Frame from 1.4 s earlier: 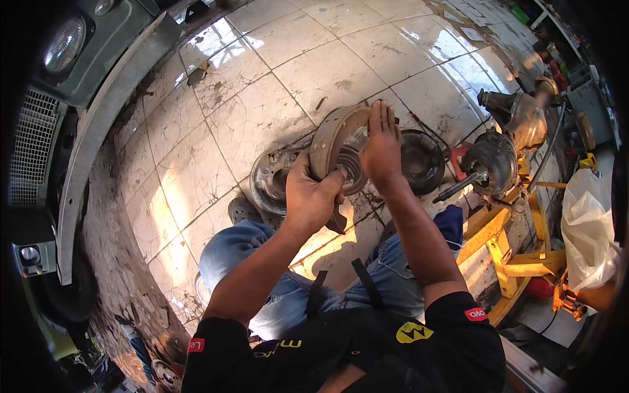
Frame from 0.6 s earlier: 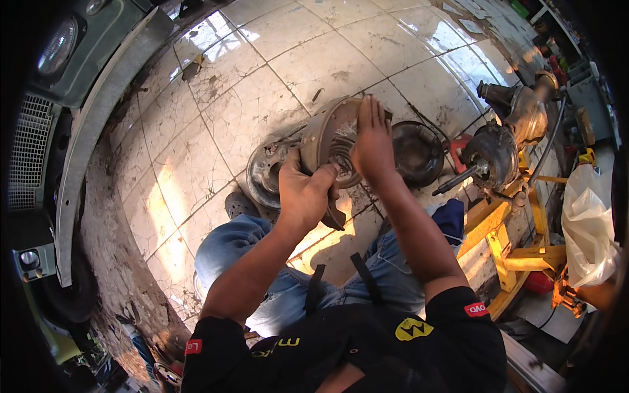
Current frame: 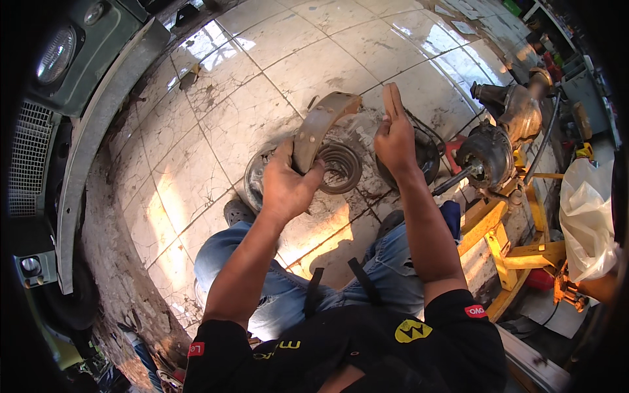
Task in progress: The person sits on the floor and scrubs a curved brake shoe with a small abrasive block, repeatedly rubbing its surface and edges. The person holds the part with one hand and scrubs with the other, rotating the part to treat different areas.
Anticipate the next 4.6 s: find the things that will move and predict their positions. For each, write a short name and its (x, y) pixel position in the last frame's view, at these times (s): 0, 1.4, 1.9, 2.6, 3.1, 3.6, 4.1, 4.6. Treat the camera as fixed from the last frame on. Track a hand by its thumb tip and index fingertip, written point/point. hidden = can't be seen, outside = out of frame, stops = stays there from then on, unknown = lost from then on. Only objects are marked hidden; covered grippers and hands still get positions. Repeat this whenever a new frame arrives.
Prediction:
curved rusty brake shoe: (311, 136) (305, 152) (308, 155) (306, 154) (308, 149) (311, 151) (314, 149) (315, 160)
folded brown abrasive pad: (390, 101) (349, 129) (353, 125) (349, 128) (353, 125) (351, 123) (357, 120) (377, 127)
left hand: (317, 165)/(309, 147) (290, 180)/(286, 152) (297, 183)/(292, 154) (298, 180)/(291, 151) (297, 179)/(292, 154) (300, 181)/(295, 152) (300, 178)/(295, 149) (298, 186)/(297, 161)
right hand: (382, 124)/(392, 83) (365, 153)/(348, 120) (369, 150)/(354, 117) (361, 158)/(349, 123) (364, 157)/(355, 118) (357, 149)/(352, 115) (369, 149)/(358, 113) (379, 158)/(372, 117)

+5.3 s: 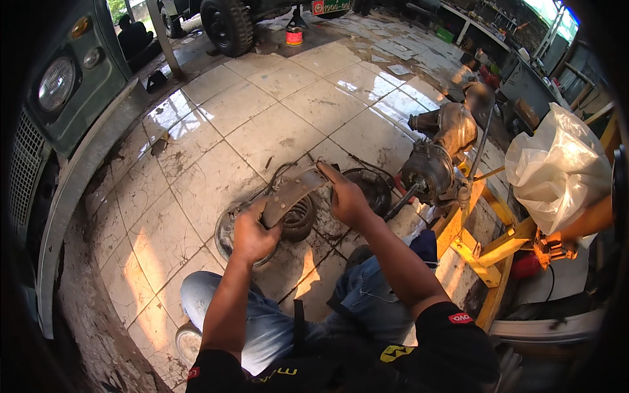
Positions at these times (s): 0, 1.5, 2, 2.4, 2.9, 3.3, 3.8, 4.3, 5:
curved rusty brake shoe: (285, 198) (282, 198) (270, 208) (249, 206) (252, 206) (274, 208) (279, 207) stops
folded brown abrasive pad: (327, 169) (333, 172) (321, 178) (324, 173) (322, 172) (318, 179) (305, 186) (316, 181) (301, 187)
left hand: (277, 221)/(275, 202) (277, 228)/(278, 214) (270, 232)/(270, 220) (253, 223)/(255, 219) (252, 224)/(260, 228) (277, 224)/(282, 227) (287, 218)/(292, 221) (288, 221)/(291, 222) (292, 218)/(295, 222)
right hand: (338, 192)/(321, 164) (343, 190)/(330, 164) (334, 195)/(321, 174) (338, 194)/(324, 168) (335, 194)/(322, 166) (317, 209)/(304, 185) (308, 211)/(296, 190) (320, 210)/(304, 186) (311, 210)/(302, 188)

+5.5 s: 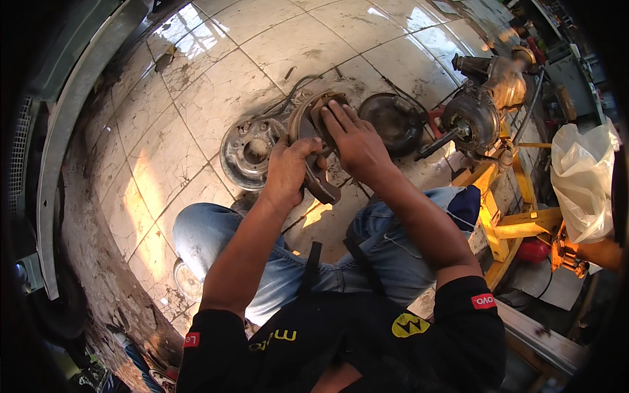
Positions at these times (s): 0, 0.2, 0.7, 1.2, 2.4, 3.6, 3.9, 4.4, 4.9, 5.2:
curved rusty brake shoe: (302, 127) (301, 128) (297, 130) (303, 126) (307, 127) (298, 120) (298, 118) (289, 111) (305, 117) (312, 118)
folded brown abrasive pad: (323, 109) (324, 112) (327, 117) (375, 97) (347, 110) (360, 97) (346, 93) (377, 90) (359, 91) (358, 92)
left hand: (316, 140)/(315, 142) (314, 142)/(317, 146) (313, 145)/(316, 150) (311, 141)/(315, 148) (319, 148)/(313, 138) (307, 143)/(303, 135) (305, 142)/(301, 133) (289, 133)/(295, 142) (310, 143)/(311, 146) (322, 148)/(319, 140)
right hand: (340, 141)/(328, 111) (340, 139)/(329, 110) (336, 138)/(321, 115) (372, 103)/(367, 86) (356, 120)/(345, 96) (370, 106)/(360, 89) (361, 108)/(354, 92) (381, 101)/(387, 90) (362, 111)/(365, 88) (360, 120)/(361, 86)

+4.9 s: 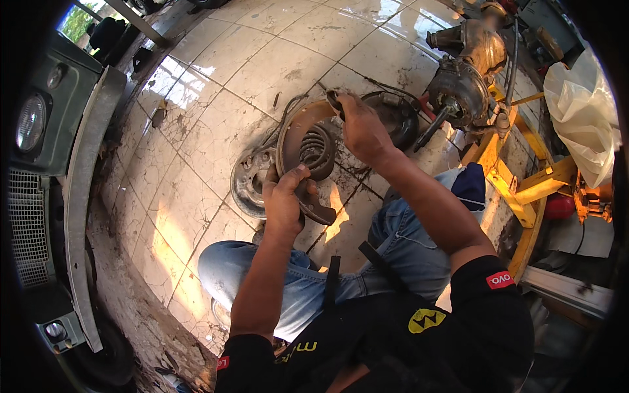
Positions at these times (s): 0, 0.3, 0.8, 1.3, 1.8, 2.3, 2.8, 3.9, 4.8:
curved rusty brake shoe: (289, 143) (296, 142) (303, 148) (306, 146) (302, 146) (308, 141) (314, 136) (287, 137) (272, 141)
folded brown abrasive pad: (335, 102) (335, 103) (343, 104) (346, 97) (343, 105) (341, 111) (334, 110) (327, 112) (319, 99)
left hand: (300, 166)/(302, 168) (311, 167)/(308, 160) (321, 170)/(315, 161) (322, 171)/(315, 162) (319, 169)/(313, 160) (323, 164)/(317, 156) (328, 164)/(316, 151) (298, 145)/(298, 149) (285, 156)/(285, 158)
right hand: (344, 121)/(340, 98) (345, 129)/(336, 97) (347, 130)/(343, 97) (343, 130)/(346, 94) (346, 133)/(345, 99) (342, 135)/(346, 100) (338, 144)/(338, 100) (317, 140)/(304, 109) (332, 123)/(316, 92)

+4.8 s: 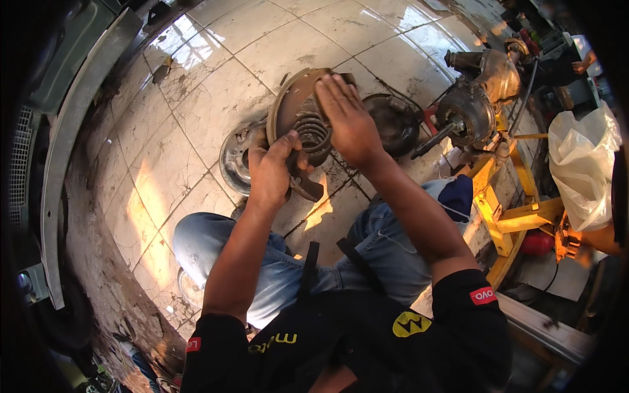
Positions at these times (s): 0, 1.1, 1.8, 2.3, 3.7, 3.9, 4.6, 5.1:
curved rusty brake shoe: (282, 115) (282, 114) (315, 111) (316, 102) (313, 115) (313, 111) (318, 100) (324, 104)
folded brown abrasive pad: (336, 84) (344, 90) (361, 108) (357, 105) (360, 106) (356, 103) (357, 100) (356, 108)
left hand: (292, 133)/(291, 135) (290, 136)/(290, 138) (294, 122)/(308, 140) (286, 110)/(313, 128) (301, 125)/(310, 135) (301, 122)/(312, 128) (312, 113)/(327, 126) (313, 113)/(330, 128)
right hand: (343, 111)/(336, 77) (344, 114)/(339, 80) (390, 74)/(355, 75) (391, 72)/(359, 70) (388, 72)/(348, 74) (390, 69)/(348, 69) (388, 80)/(360, 81) (389, 83)/(361, 79)

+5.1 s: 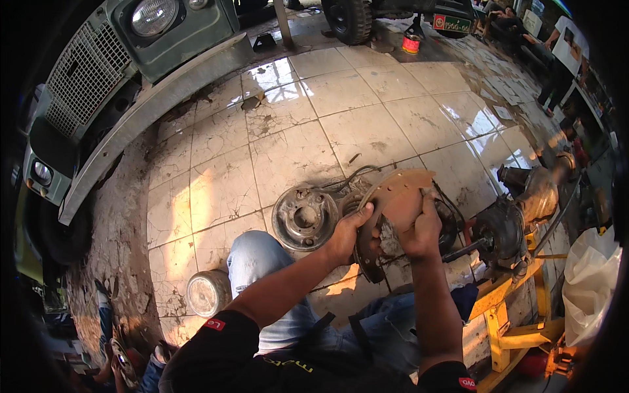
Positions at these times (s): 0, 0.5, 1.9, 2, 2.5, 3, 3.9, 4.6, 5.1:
curved rusty brake shoe: (379, 196) (371, 196) (324, 225) (326, 224) (330, 229) (330, 228) (350, 200) (350, 189) (348, 200)
folded brown abrasive pad: (403, 207) (406, 202) (366, 213) (366, 212) (356, 214) (365, 211) (370, 184) (394, 173) (387, 181)
left hand: (368, 201)/(377, 217) (358, 195)/(371, 218) (299, 223)/(312, 207) (299, 223)/(312, 208) (303, 226)/(315, 214) (305, 222)/(317, 211) (322, 202)/(337, 186) (330, 199)/(333, 185) (330, 208)/(328, 196)
right hand: (436, 193)/(415, 184) (436, 184)/(412, 179) (370, 207)/(361, 205) (371, 205)/(363, 203) (359, 213)/(353, 205) (372, 211)/(367, 197) (380, 193)/(376, 168) (409, 176)/(388, 169) (396, 183)/(382, 176)

